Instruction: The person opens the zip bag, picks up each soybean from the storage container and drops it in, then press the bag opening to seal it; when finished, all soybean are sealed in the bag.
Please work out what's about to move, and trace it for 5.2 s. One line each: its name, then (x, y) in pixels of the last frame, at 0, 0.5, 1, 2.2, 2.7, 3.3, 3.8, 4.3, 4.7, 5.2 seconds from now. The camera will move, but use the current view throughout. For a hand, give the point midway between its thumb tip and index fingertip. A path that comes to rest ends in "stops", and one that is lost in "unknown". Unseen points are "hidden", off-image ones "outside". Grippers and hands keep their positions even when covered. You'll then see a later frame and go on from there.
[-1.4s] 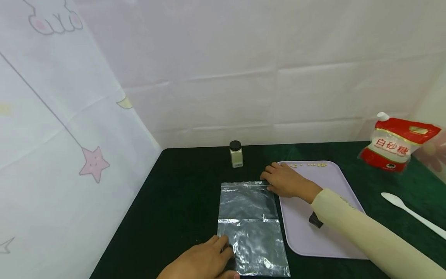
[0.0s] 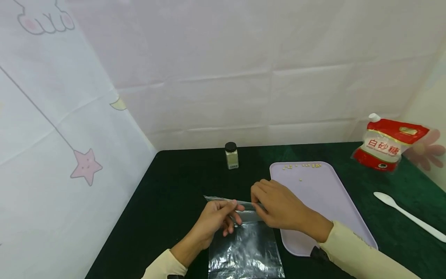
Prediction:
clear plastic zip bag: (242, 239) (243, 238) (242, 238) (245, 229) (240, 224) (240, 224) (241, 228) stops
left hand: (234, 206) (236, 206) (236, 206) (239, 225) (223, 189) (223, 196) stops
right hand: (249, 204) (249, 205) (244, 206) (251, 180) (248, 185) (247, 187) (247, 185) (274, 169) (293, 175) (295, 179)

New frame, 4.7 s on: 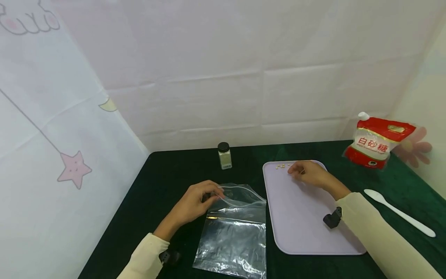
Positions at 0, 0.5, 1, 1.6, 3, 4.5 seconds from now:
right hand: (286, 174) (287, 178) (288, 178) (287, 179) (258, 179) (275, 167)

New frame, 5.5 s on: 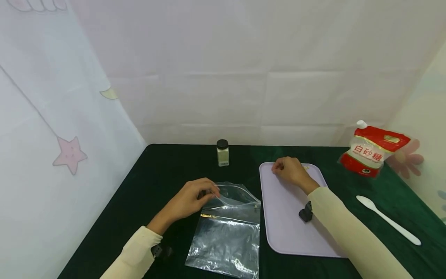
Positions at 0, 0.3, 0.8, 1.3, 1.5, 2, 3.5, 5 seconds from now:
soybean: (274, 172) (273, 172) (261, 175) (242, 192) (246, 204) stops
soybean: hidden hidden hidden hidden hidden hidden (271, 167) (244, 204)
right hand: (268, 171) (268, 171) (255, 173) (238, 190) (242, 187) (272, 164) (265, 166) (273, 165)

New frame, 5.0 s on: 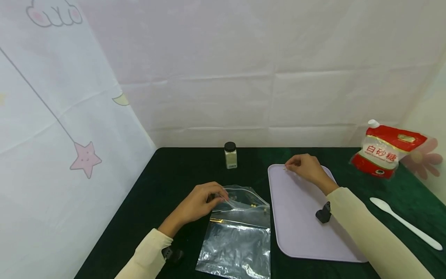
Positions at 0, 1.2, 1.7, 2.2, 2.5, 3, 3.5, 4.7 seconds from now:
soybean: hidden (270, 166) (249, 190) hidden hidden hidden hidden hidden
soybean: hidden hidden hidden hidden hidden hidden (294, 168) (285, 162)
right hand: (281, 166) (265, 166) (246, 189) (257, 178) (281, 164) (290, 167) (289, 168) (280, 163)

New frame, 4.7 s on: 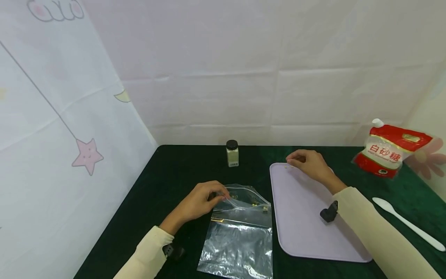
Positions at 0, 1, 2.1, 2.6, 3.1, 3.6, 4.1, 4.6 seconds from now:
soybean: hidden hidden hidden (297, 168) (259, 185) hidden hidden hidden
right hand: (282, 161) (261, 176) (299, 167) (292, 169) (256, 185) (255, 187) (291, 163) (303, 167)

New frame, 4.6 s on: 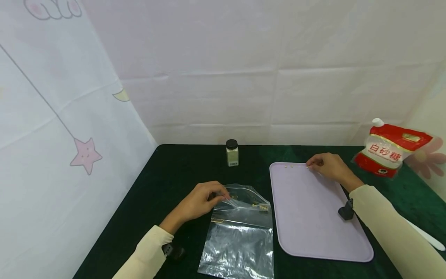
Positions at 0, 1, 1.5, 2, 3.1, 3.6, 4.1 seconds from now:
soybean: hidden (277, 171) (254, 194) hidden hidden hidden hidden
soybean: hidden hidden hidden hidden hidden (312, 169) (268, 175)
right hand: (303, 166) (274, 171) (251, 193) (266, 176) (308, 167) (306, 169) (265, 176)

